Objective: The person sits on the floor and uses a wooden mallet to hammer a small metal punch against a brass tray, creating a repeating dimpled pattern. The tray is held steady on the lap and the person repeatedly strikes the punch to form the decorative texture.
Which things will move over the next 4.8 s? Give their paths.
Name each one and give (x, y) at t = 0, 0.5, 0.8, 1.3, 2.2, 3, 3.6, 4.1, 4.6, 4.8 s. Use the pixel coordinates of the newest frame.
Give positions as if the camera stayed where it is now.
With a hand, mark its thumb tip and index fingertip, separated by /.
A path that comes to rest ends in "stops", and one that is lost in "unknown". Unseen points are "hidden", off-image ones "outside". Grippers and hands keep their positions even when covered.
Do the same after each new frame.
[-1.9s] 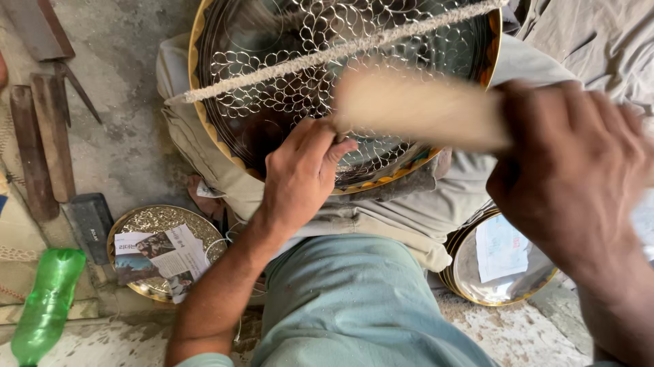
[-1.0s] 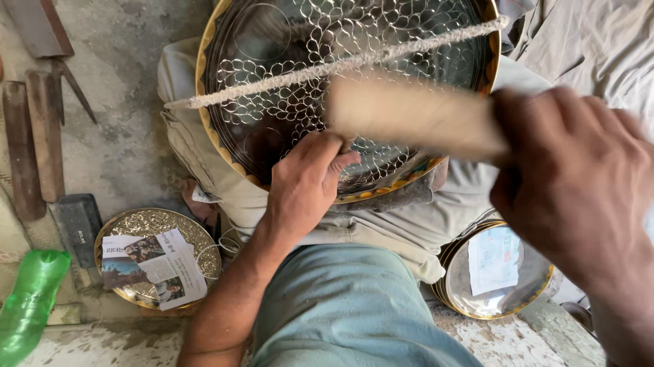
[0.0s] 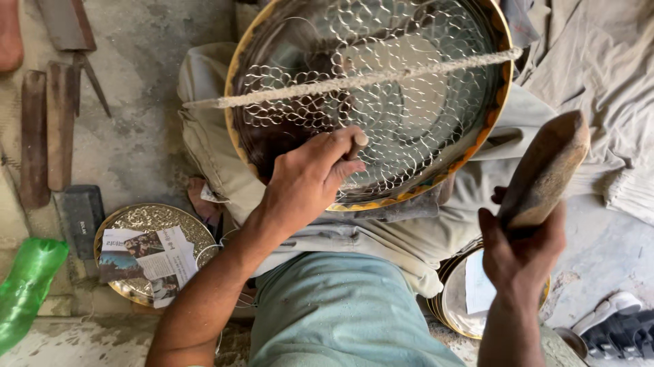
wooden mallet stick: (540, 178) (488, 149) (387, 170) (437, 127) (460, 221) (497, 117) (395, 154) (452, 121) (491, 135) (501, 173)
wooden-handled metal punch: (357, 145) (344, 151) (338, 155) (328, 160) (410, 191) (333, 160) (319, 186) (310, 203) (347, 159) (373, 160)
left hand: (364, 164)/(360, 136) (346, 159)/(335, 136) (330, 180)/(320, 177) (346, 168)/(331, 162) (384, 178)/(397, 173) (346, 162)/(333, 151) (322, 197)/(316, 189) (331, 185)/(314, 192) (360, 168)/(352, 149) (364, 171)/(372, 155)
right hand: (485, 210)/(520, 190) (502, 127)/(494, 96) (412, 146)/(393, 115) (463, 134)/(458, 85) (464, 255)/(480, 224) (486, 105)/(469, 81) (421, 123)/(398, 95) (391, 123)/(385, 88) (514, 133)/(495, 104) (518, 188)/(504, 144)

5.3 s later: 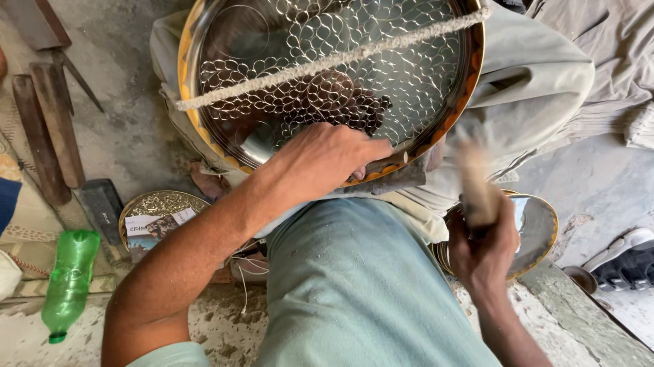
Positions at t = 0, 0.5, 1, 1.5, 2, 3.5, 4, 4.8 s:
wooden mallet stick: (477, 194) (503, 183) (479, 195) (470, 128) (434, 114) (457, 177) (461, 126) (446, 124)
wooden-handled metal punch: (390, 161) (388, 157) (391, 161) (304, 143) (319, 144) (379, 157) (300, 154) (338, 136)
left hand: (365, 161)/(377, 155) (354, 152)/(398, 142) (364, 156)/(391, 153) (330, 150)/(311, 148) (340, 149)/(323, 135) (349, 160)/(375, 148) (328, 156)/(309, 157) (349, 156)/(339, 131)
right hand: (457, 214)/(480, 186) (473, 210)/(509, 188) (449, 209)/(487, 188) (473, 146)/(492, 112) (477, 127)/(449, 81) (474, 198)/(488, 176) (483, 158)/(496, 117) (486, 154)/(473, 101)

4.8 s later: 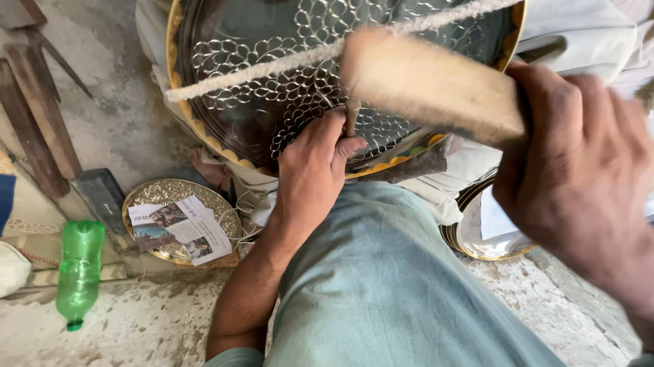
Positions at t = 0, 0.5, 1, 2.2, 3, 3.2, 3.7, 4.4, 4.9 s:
wooden mallet stick: (475, 102) (494, 170) (546, 156) (479, 94) (380, 121) (434, 90) (531, 106) (589, 109) (471, 104)
wooden-handled metal punch: (352, 117) (397, 137) (396, 135) (307, 139) (326, 139) (331, 139) (388, 118) (398, 127) (348, 132)
left hand: (363, 139)/(353, 112) (370, 146)/(393, 130) (379, 151)/(403, 120) (340, 139)/(317, 135) (341, 146)/(324, 141) (355, 138)/(335, 127) (376, 134)/(388, 110) (371, 138)/(398, 114) (363, 136)/(349, 123)
right hand: (521, 135)/(509, 75) (508, 189)/(531, 150) (515, 187)/(546, 170) (522, 130)/(539, 74) (421, 94)/(394, 55) (497, 77)/(463, 27) (539, 153)/(539, 105) (514, 158)/(553, 117) (524, 106)/(509, 66)

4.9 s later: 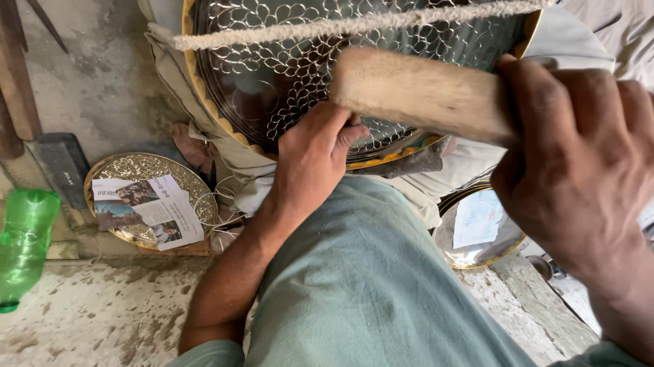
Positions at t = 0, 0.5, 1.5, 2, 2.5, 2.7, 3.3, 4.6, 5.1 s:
wooden mallet stick: (480, 104) (442, 99) (468, 78) (520, 89) (543, 140) (601, 140) (483, 111) (474, 137) (553, 66)
wooden-handled metal punch: (353, 120) (307, 131) (338, 113) (369, 109) (401, 116) (410, 119) hidden hidden (361, 115)
left hand: (367, 126)/(355, 111) (338, 129)/(317, 125) (362, 127)/(343, 115) (375, 128)/(368, 108) (385, 133)/(404, 102) (381, 126)/(415, 103) (362, 125)/(351, 107) (349, 132)/(337, 113) (367, 125)/(363, 105)
right hand: (529, 112)/(524, 70) (506, 98)/(484, 56) (534, 95)/(533, 32) (557, 135)/(557, 85) (566, 161)/(595, 120) (539, 165)/(600, 129) (537, 131)/(519, 68) (546, 144)/(524, 55) (553, 126)/(576, 45)

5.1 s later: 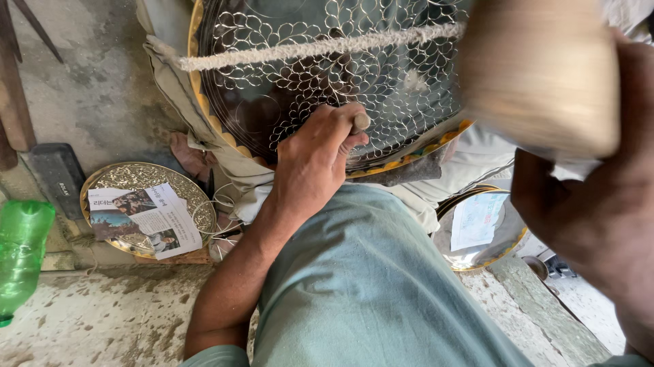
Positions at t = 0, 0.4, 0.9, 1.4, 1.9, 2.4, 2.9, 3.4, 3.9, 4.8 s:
wooden mallet stick: (542, 82) (419, 154) (628, 87) (425, 192) (425, 192) (425, 192) (425, 192) (425, 192) (425, 192) (560, 200)
wooden-handled metal punch: (359, 124) (275, 139) (147, 162) (199, 75) (226, 191) (249, 133) (177, 49) (192, 87) (173, 109) (465, 133)
round gold-rimmed tray with scale pattern: (353, 53) (353, 53) (353, 53) (359, 62) (419, 125) (404, 79) (419, 71) (401, 43) (403, 33) (403, 33)
thick white cord: (347, 44) (347, 44) (347, 44) (359, 33) (418, 136) (408, 132) outside stops
left hand: (365, 134)/(361, 115) (344, 160)/(328, 145) (183, 143)/(156, 151) (217, 73)/(194, 27) (226, 83)/(183, 51) (268, 99)/(261, 97) (192, 20)/outside (215, 76)/(205, 63) (191, 113)/(174, 89) (450, 152)/(486, 121)
right hand: (543, 136)/(562, 63) (447, 134)/(436, 76) (553, 128)/(613, 108) (473, 151)/(486, 130) outside (456, 109)/(621, 52) outside (468, 94)/(559, 64) (464, 147)/(491, 124) (484, 209)/(522, 196)

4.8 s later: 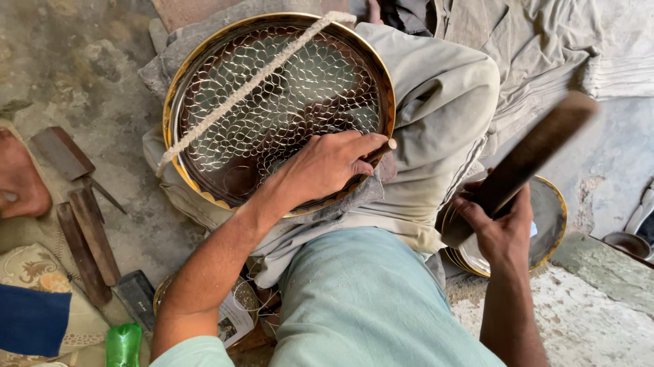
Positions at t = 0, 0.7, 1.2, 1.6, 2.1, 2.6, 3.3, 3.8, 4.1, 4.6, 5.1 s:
wooden mallet stick: (516, 168) (485, 160) (465, 140) (455, 134) (469, 106) (431, 111) (470, 163) (442, 167) (484, 137) (443, 121) (371, 127)
wooden-handled metal punch: (378, 152) (380, 159) (364, 154) (359, 153) (310, 156) (317, 156) (374, 157) (375, 166) (368, 158) (299, 163) (312, 165)
left hand: (376, 170)/(387, 137) (368, 175)/(385, 149) (357, 169)/(365, 145) (359, 171)/(364, 144) (331, 161)/(317, 160) (335, 160)/(321, 158) (363, 168)/(375, 148) (356, 163)/(382, 155) (341, 163)/(365, 151) (319, 166)/(305, 164) (327, 166)/(314, 163)
right hand: (460, 203)/(491, 178) (461, 193)/(467, 168) (454, 185)/(461, 152) (457, 180)/(459, 146) (434, 164)/(475, 112) (414, 113)/(395, 82) (475, 203)/(485, 163) (458, 190)/(465, 158) (465, 179)/(478, 146) (481, 153)/(480, 119) (438, 139)/(396, 100)

